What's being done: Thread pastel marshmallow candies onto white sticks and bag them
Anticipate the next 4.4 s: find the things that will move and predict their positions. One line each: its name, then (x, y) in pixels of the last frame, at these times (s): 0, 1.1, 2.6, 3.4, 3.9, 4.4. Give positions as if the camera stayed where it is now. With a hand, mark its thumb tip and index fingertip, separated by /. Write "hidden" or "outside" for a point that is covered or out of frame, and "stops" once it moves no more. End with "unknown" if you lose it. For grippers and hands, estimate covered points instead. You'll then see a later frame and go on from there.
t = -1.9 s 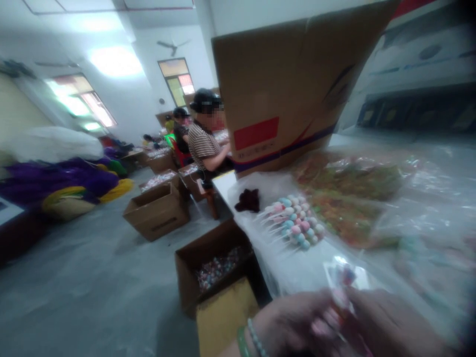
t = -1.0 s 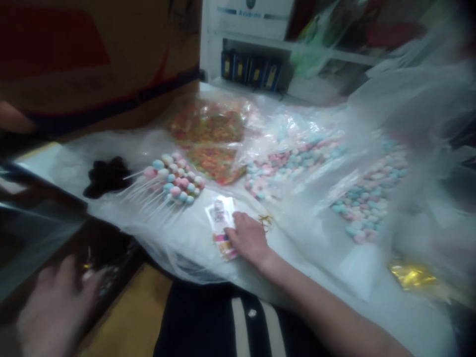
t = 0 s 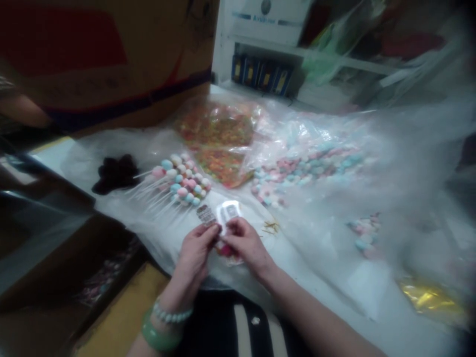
clear printed candy bag: (213, 226) (187, 239) (170, 202) (172, 222) stops
pastel marshmallow skewer: hidden hidden (241, 200) (198, 163) (194, 168) (200, 155)
left hand: (223, 226)/(219, 225) (188, 229)/(187, 228) (191, 207)/(180, 206) (185, 215)/(185, 227) unknown
right hand: (223, 239)/(227, 232) (194, 233)/(199, 242) (249, 222)/(250, 227) (201, 180)/(199, 180) (198, 181)/(198, 180) (203, 175)/(203, 174)

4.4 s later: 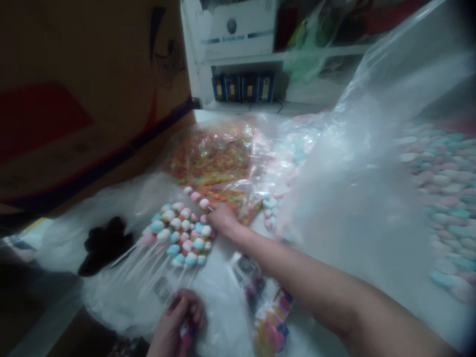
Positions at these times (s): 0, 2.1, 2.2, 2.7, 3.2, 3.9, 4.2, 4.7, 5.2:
clear printed candy bag: (173, 307) (205, 332) (197, 345) (195, 351) (193, 353) (210, 316) (226, 330) (210, 314) (200, 314)
pastel marshmallow skewer: (196, 197) hidden hidden hidden (251, 300) (240, 306) (239, 305) (258, 307) (255, 329)
left hand: (193, 295)/(191, 306) (210, 315)/(224, 313) (205, 323)/(220, 319) (206, 329)/(221, 327) (192, 325)/(206, 309) (229, 310)/(230, 307) (234, 310)/(237, 307) (204, 309)/(213, 310) (192, 311)/(203, 310)

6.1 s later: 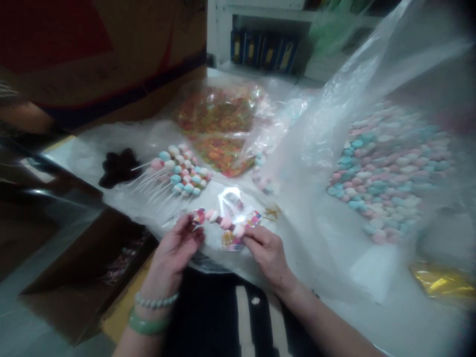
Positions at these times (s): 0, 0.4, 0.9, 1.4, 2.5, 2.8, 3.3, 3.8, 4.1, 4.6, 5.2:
clear printed candy bag: (189, 218) (193, 217) (193, 214) (194, 217) (194, 214) (196, 217) (198, 216) (195, 215) (203, 214) (206, 214) (198, 211)
pastel marshmallow skewer: (225, 223) (228, 221) (230, 220) (232, 219) (226, 227) (229, 226) (228, 226) (227, 226) (224, 225) (223, 224) (217, 229)
left hand: (190, 218)/(192, 216) (190, 216)/(195, 214) (194, 215)/(196, 213) (194, 217)/(201, 213) (192, 212)/(198, 206) (195, 215)/(199, 212) (202, 215)/(204, 213) (206, 215)/(210, 217) (212, 213)/(216, 222) (222, 219)/(221, 214) (199, 204)/(211, 209)
right hand: (245, 236)/(236, 236) (248, 235)/(237, 235) (254, 234)/(243, 232) (256, 234)/(245, 230) (253, 238)/(242, 235) (250, 235)/(241, 238) (250, 236)/(242, 238) (250, 238)/(241, 238) (243, 240)/(235, 243) (237, 242)/(232, 244) (232, 251)/(226, 251)

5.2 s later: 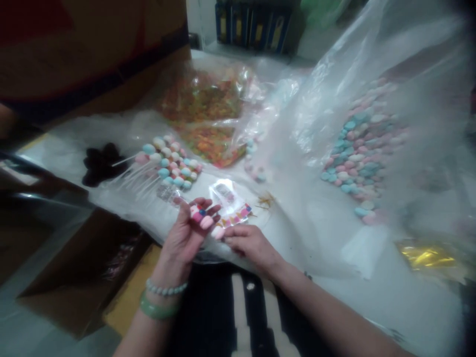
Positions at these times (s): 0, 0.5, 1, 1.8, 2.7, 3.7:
clear printed candy bag: (186, 205) (191, 208) (197, 208) (196, 208) (194, 207) (200, 210)
left hand: (187, 197)/(200, 202) (195, 199)/(207, 207) (202, 203)/(212, 205) (201, 204)/(209, 206) (204, 205)/(209, 212) (203, 201)/(213, 207)
right hand: (224, 242)/(218, 242) (230, 238)/(229, 237) (226, 237)/(222, 241) (225, 239)/(224, 240) (231, 235)/(233, 234) (227, 232)/(225, 238)

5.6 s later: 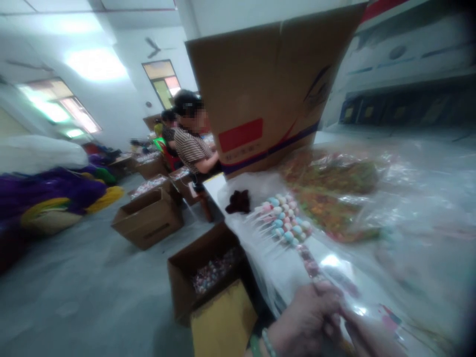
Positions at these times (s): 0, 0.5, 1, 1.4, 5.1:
clear printed candy bag: (314, 272) (307, 272) (325, 282) (364, 301) hidden
pastel marshmallow skewer: (315, 275) (309, 274) (325, 282) (364, 301) hidden
left hand: (348, 306)/(345, 298) (341, 289)/(345, 296) (342, 311)/(349, 318) (347, 313)/(340, 323) unknown

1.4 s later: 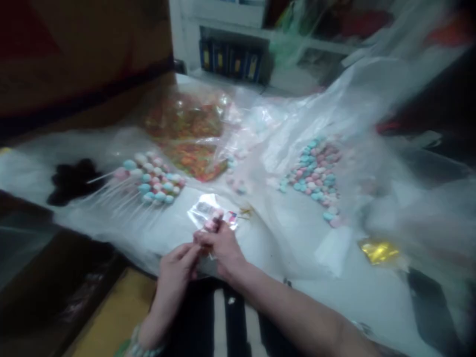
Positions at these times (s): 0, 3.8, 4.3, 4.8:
clear printed candy bag: (213, 226) hidden (144, 281) hidden
pastel marshmallow skewer: (213, 226) hidden (144, 281) hidden

